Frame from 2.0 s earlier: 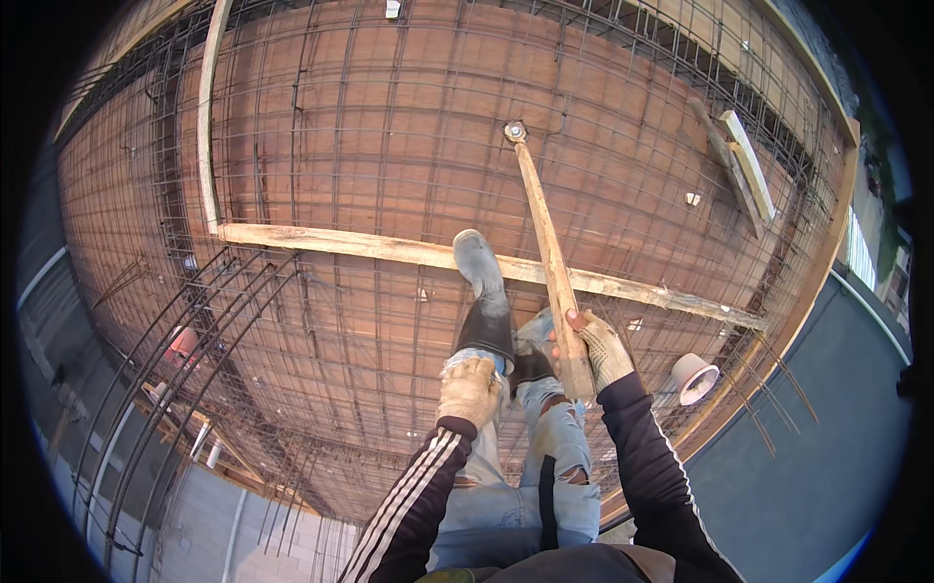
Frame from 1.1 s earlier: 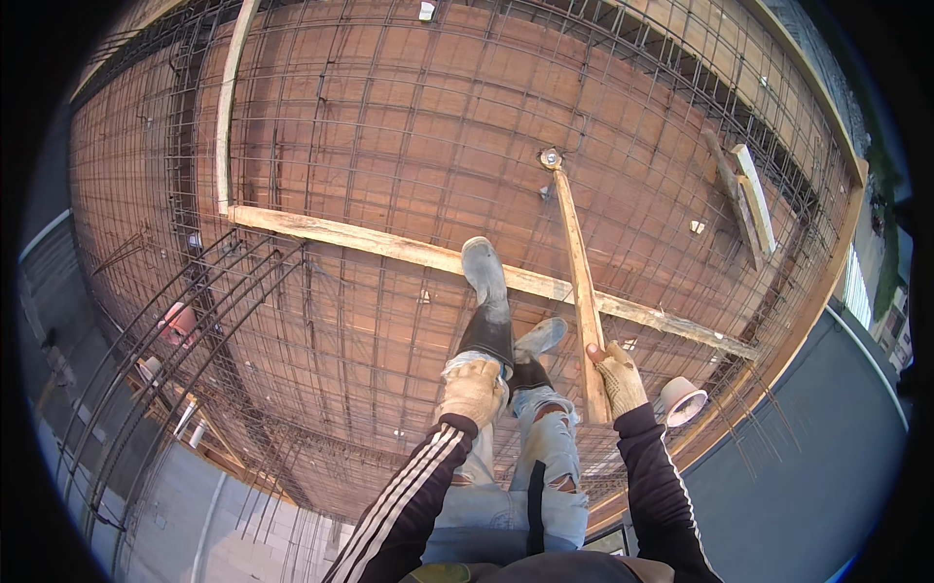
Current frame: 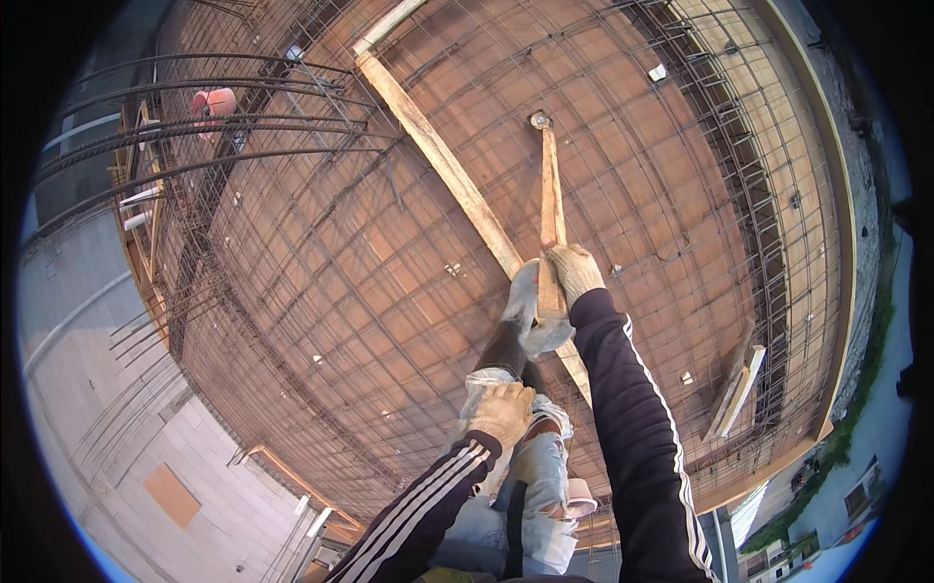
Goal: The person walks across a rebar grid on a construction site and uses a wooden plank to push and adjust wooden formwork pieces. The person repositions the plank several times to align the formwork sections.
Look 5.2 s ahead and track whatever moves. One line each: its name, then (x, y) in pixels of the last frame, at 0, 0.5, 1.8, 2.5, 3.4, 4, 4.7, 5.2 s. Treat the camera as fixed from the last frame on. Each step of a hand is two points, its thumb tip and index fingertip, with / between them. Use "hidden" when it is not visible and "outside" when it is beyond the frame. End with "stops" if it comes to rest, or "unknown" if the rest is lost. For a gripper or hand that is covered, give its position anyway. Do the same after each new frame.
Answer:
wooden stick with round metal tip: (552, 208) (542, 188) (483, 189) (552, 248) (588, 220) (520, 182) (504, 178) (462, 131)
right hand: (544, 240)/(547, 256) (532, 211)/(539, 229) (478, 222)/(493, 234) (551, 321)/(571, 332) (604, 288)/(627, 287) (545, 250)/(573, 248) (521, 242)/(549, 243) (460, 165)/(484, 170)

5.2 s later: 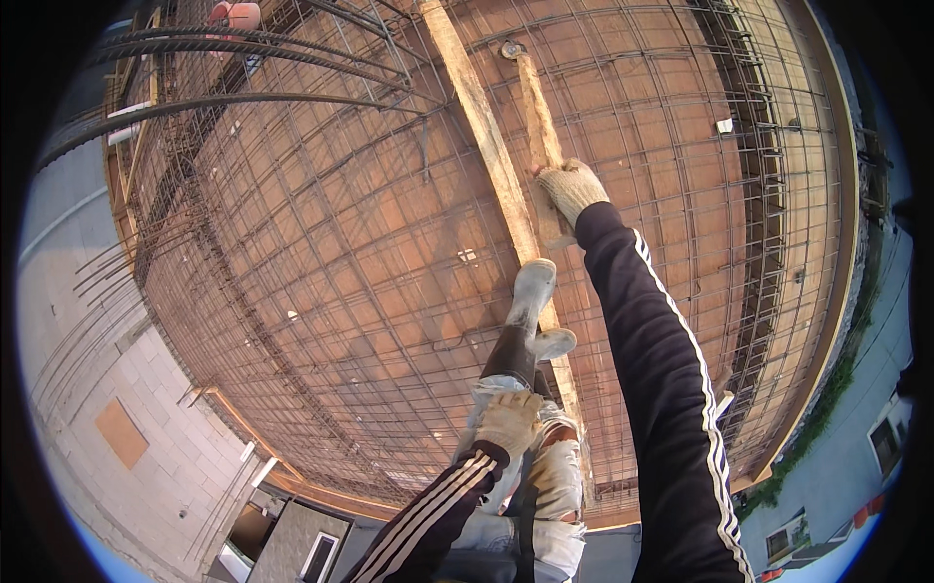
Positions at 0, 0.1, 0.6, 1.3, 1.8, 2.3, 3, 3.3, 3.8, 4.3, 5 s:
wooden stick with round metal tip: (541, 131) (547, 128) (558, 123) (624, 173) (672, 103) (766, 103) (664, 89) (550, 53) (515, 45) (491, 19) (467, 4)
left hand: (538, 420)/(536, 405) (539, 420)/(537, 405) (542, 416)/(541, 401) (573, 351)/(567, 340) (586, 323)/(573, 308) (541, 229)/(523, 228) (567, 249)/(546, 222) (551, 270)/(531, 248) (526, 290)/(508, 265) (521, 297)/(504, 269) (522, 299)/(503, 266)
right hand: (532, 169)/(550, 179) (536, 166)/(556, 172) (554, 159)/(572, 171) (628, 246)/(632, 261) (701, 179)/(701, 197) (788, 201)/(786, 213) (709, 181)/(711, 184) (565, 100)/(589, 117) (509, 78)/(531, 89) (483, 35)/(491, 56) outside/(458, 21)

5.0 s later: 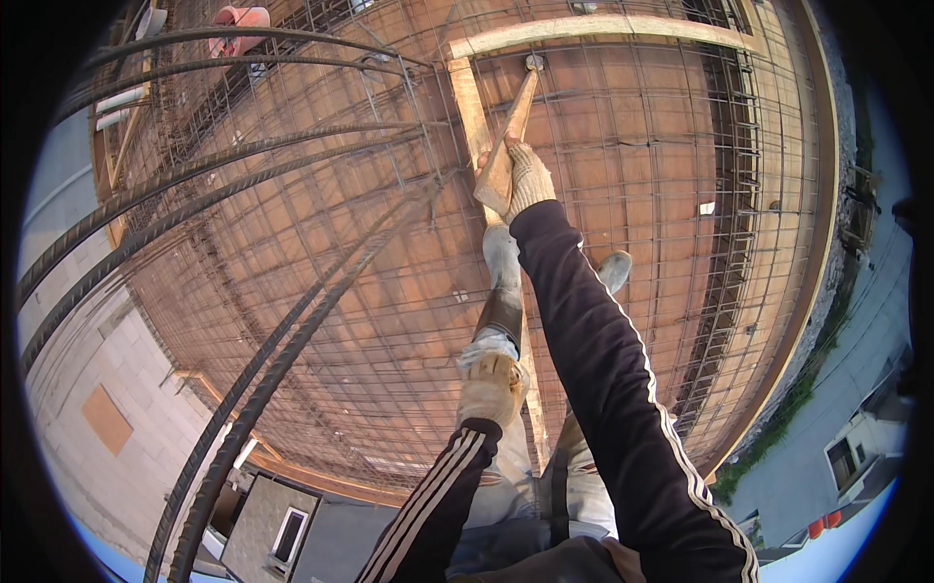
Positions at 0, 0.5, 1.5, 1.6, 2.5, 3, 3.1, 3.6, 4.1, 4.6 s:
wooden stick with round metal tip: (511, 131) (512, 171) (555, 243) (556, 245) (539, 184) (533, 217) (533, 218) (543, 218) (541, 221) (558, 235)
right hand: (513, 133)/(499, 143) (507, 184)/(500, 198) (561, 290)/(560, 301) (559, 285)/(557, 296) (541, 188)/(523, 201) (529, 230)/(520, 244) (528, 233)/(520, 248) (534, 248)/(539, 261) (535, 278)/(557, 276) (558, 305)/(579, 299)

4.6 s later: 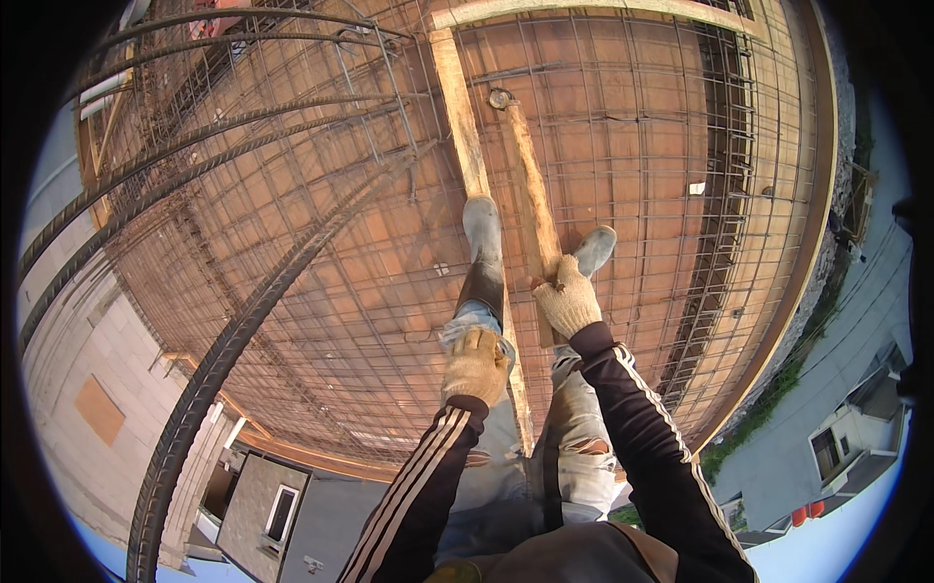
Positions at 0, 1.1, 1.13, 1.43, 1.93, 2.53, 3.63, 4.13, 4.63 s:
wooden stick with round metal tip: (537, 208) (546, 255) (546, 255) (550, 243) (550, 237) (570, 288) (541, 153) (589, 220) (679, 360)
left hand: (500, 356)/(493, 335) (505, 362)/(495, 342) (505, 361)/(495, 342) (505, 356)/(497, 337) (507, 357)/(498, 337) (510, 356)/(500, 337) (507, 356)/(500, 337) (509, 348)/(502, 331) (438, 358)/(419, 338)
right hand: (536, 281)/(558, 275) (543, 296)/(543, 307) (543, 295)/(545, 306) (545, 285)/(549, 295) (548, 278)/(553, 290) (580, 367)/(584, 358) (542, 184)/(546, 196) (594, 275)/(594, 290) (664, 429)/(650, 426)

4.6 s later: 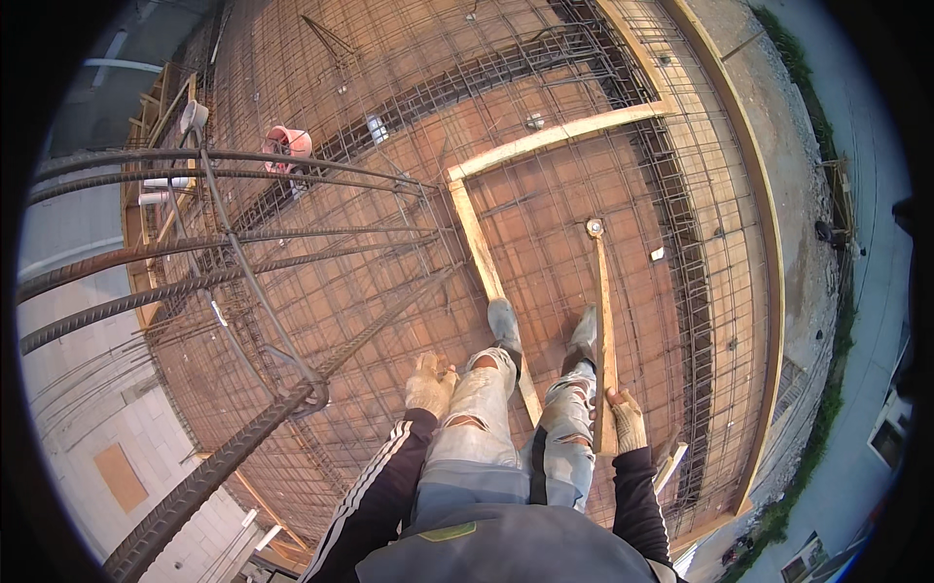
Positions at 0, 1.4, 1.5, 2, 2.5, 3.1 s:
wooden stick with round metal tip: (606, 338) (719, 269) (728, 239) (721, 116) (661, 78) (558, 71)
left hand: (452, 368)/(441, 357) (342, 302)/(333, 308) (333, 311)/(335, 318) (375, 323)/(378, 335) (183, 170)/(149, 172) (201, 214)/(161, 222)
right hand: (612, 389)/(607, 396) (706, 342)/(713, 342) (728, 313)/(734, 312) (756, 182)/(754, 175) (715, 136)/(713, 128) (614, 82)/(607, 77)

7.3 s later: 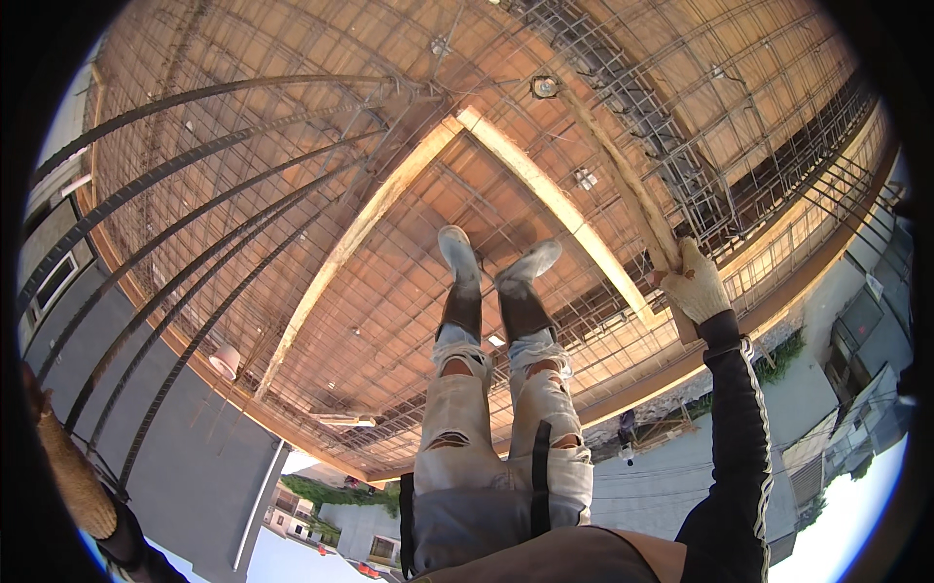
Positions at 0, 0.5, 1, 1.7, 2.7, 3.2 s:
wooden stick with round metal tip: (638, 201) (626, 203) (636, 222) (628, 224) (603, 202) (578, 178)
right hand: (661, 276)/(677, 258) (652, 293)/(665, 278) (641, 323)/(653, 303) (610, 333)/(634, 311) (579, 319)/(604, 305) (611, 283)/(632, 253)

